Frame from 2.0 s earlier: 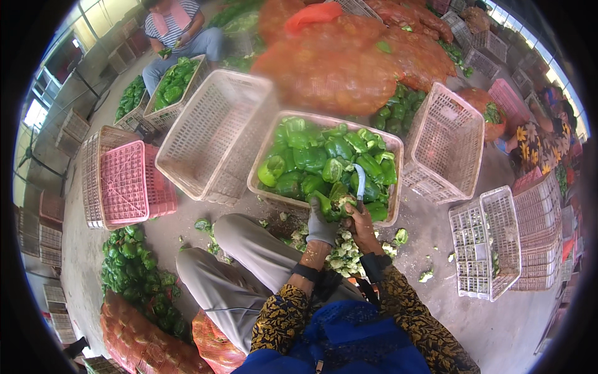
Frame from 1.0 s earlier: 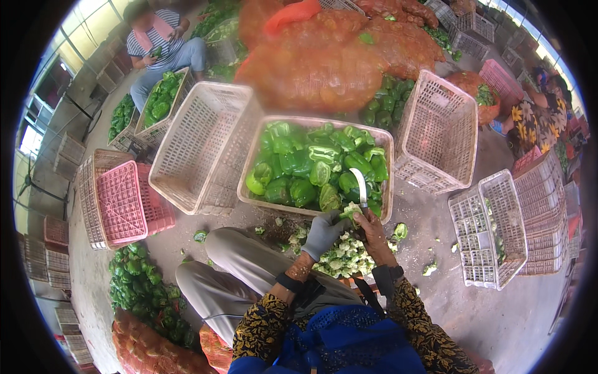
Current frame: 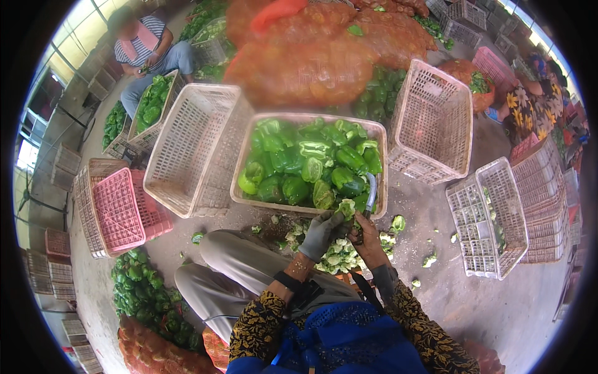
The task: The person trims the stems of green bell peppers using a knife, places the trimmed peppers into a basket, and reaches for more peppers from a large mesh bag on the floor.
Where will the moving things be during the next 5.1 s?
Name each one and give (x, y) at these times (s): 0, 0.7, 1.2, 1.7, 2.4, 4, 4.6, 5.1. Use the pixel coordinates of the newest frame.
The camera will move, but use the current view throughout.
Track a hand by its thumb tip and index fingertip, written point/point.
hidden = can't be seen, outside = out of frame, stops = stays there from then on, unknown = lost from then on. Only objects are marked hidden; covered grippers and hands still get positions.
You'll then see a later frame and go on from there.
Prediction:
curved knife: (372, 195) (371, 199) (388, 218) (393, 170) (342, 149) (340, 136) (206, 163) (190, 167)
cut green pepper piece: (347, 210) (356, 227) (323, 191) hidden hidden hidden hidden hidden
left hand: (340, 213)/(345, 213) (352, 232)/(354, 228) (319, 196)/(321, 201) (307, 169)/(305, 171) (323, 165)/(315, 146) (240, 158)/(232, 145) (179, 296)/(179, 296) (155, 312)/(149, 317)
right hand: (358, 212)/(358, 215) (362, 222)/(360, 221) (376, 241)/(376, 236) (382, 186)/(382, 187) (342, 161)/(346, 152) (337, 147)/(337, 143) (214, 186)/(214, 174) (198, 189)/(208, 174)

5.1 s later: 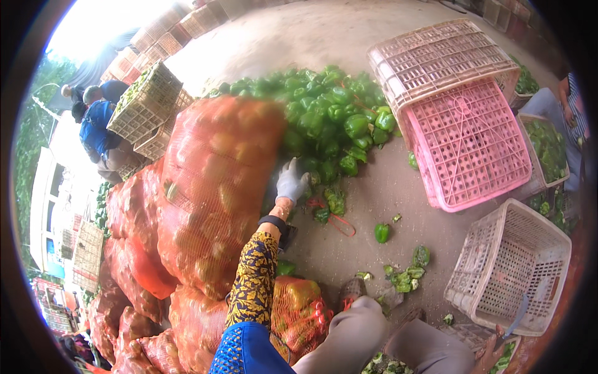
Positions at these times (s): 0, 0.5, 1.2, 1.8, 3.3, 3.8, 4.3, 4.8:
curved knife: (516, 320) (523, 310) (520, 314) (526, 330) outside outside outside outside
green bell pepper: hidden hidden hidden (335, 153) outside outside outside outside
green bell pepper: hidden hidden (359, 240) (382, 282) stops
left hand: (307, 174)/(293, 157) (330, 133)/(318, 114) (341, 227)/(340, 213) (338, 160)/(331, 138) outside outside outside outside
right hand: (494, 336)/(500, 338) (496, 332)/(500, 333) (493, 338)/(495, 339) (502, 342)/(508, 344) outside outside outside outside

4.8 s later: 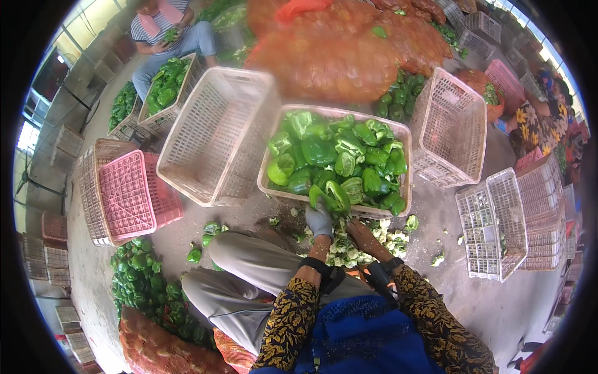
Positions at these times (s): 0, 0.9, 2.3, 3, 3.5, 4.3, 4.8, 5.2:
curved knife: (344, 215) (367, 173) (393, 148) (359, 166) (342, 182) (384, 182) (394, 185) (400, 178)
green bell pepper: (329, 198) (337, 189) (348, 187) (343, 192) (335, 197) (341, 168) (364, 159) (364, 159)
left hand: (319, 194)/(319, 199) (328, 193)/(332, 191) (362, 200)/(347, 178) (328, 186)/(344, 179) (324, 194)/(333, 192) (339, 173)/(344, 169) (383, 218)/(378, 204) (375, 216)/(369, 195)
right hand: (346, 229)/(349, 225) (354, 192)/(356, 193) (382, 171)/(383, 170) (360, 192)/(360, 176) (346, 216)/(343, 202) (376, 211)/(374, 200) (381, 205)/(381, 207) (396, 196)/(397, 194)

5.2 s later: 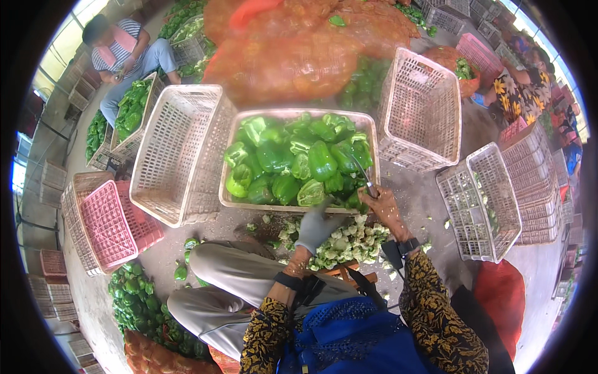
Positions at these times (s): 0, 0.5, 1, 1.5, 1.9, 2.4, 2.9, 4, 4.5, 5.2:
curved knife: (363, 175) (350, 147) hidden hidden hidden (239, 178) (267, 164) (277, 195) (284, 204) (302, 216)
green bell pepper: (203, 281) (203, 281) (203, 281) (203, 281) (202, 272) (157, 234) (241, 209) (273, 205) (274, 207) (274, 211)
left hand: (340, 219)/(332, 198) (328, 180)/(322, 160) (196, 193)/(195, 180) (200, 273)/(197, 276) (214, 274)/(203, 280) (175, 235)/(162, 225) (250, 222)/(224, 194) (285, 208)/(275, 205) (285, 209)/(274, 207) (273, 209)/(272, 210)
right hand: (360, 195)/(363, 192) (345, 159)/(350, 147) (363, 204)/(365, 191) (376, 194)/(380, 188) (356, 206)/(359, 196) (243, 208)/(242, 202) (269, 194)/(266, 193) (292, 200)/(299, 205) (295, 207)/(307, 209) (316, 226)/(318, 231)

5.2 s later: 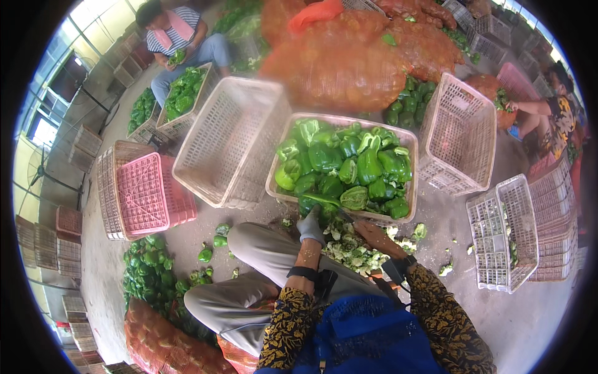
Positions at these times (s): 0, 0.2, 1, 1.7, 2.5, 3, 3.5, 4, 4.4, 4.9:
curved knife: (344, 214) (367, 199) (359, 173) (359, 160) (377, 139) (320, 182) (317, 193) (341, 184) (377, 201) (311, 154)
green bell pepper: (319, 205) (320, 201) (325, 191) (322, 202) (311, 202) (323, 205) (315, 208) (314, 197) (308, 165) hidden
left hand: (316, 204)/(314, 205) (317, 200)/(316, 201) (327, 204)/(322, 193) (321, 198)/(327, 191) (299, 198)/(314, 193) (309, 197)/(322, 189) (309, 201)/(316, 196) (307, 199)/(315, 193) (305, 174)/(305, 173) (233, 188)/(236, 181)
right hand: (356, 225)/(356, 231) (362, 218)/(367, 208) (353, 190)/(352, 186) (367, 177)/(362, 177) (374, 162)/(376, 148) (328, 204)/(329, 185) (318, 219)/(325, 207) (332, 213)/(329, 204) (372, 221)/(371, 212) (314, 171)/(316, 156)

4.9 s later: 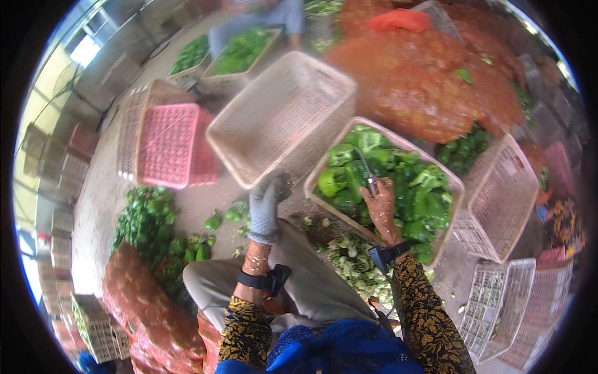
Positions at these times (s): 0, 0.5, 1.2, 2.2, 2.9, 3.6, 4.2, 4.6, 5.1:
curved knife: (367, 171) hidden hidden (382, 211) (380, 219) (379, 241) (382, 231) (431, 218) (437, 214)
green bell pepper: (203, 252) (203, 252) (204, 248) (326, 199) (371, 217) (383, 224) (368, 219) (351, 215) (376, 223)
left hand: (276, 182)/(282, 173) (166, 264)/(167, 260) (213, 254)/(203, 249) (315, 195)/(325, 193) (370, 225)/(363, 221) (379, 216)/(370, 210) (359, 219)/(353, 205) (341, 207)/(350, 202) (375, 224)/(375, 210)
right hand: (364, 190)/(371, 175) (362, 168)/(369, 165) (409, 201)/(416, 190) (388, 230)/(380, 235) (383, 233)/(389, 234) (378, 256)/(381, 249) (373, 243)/(387, 233) (416, 236)/(419, 232) (430, 226)/(439, 219)

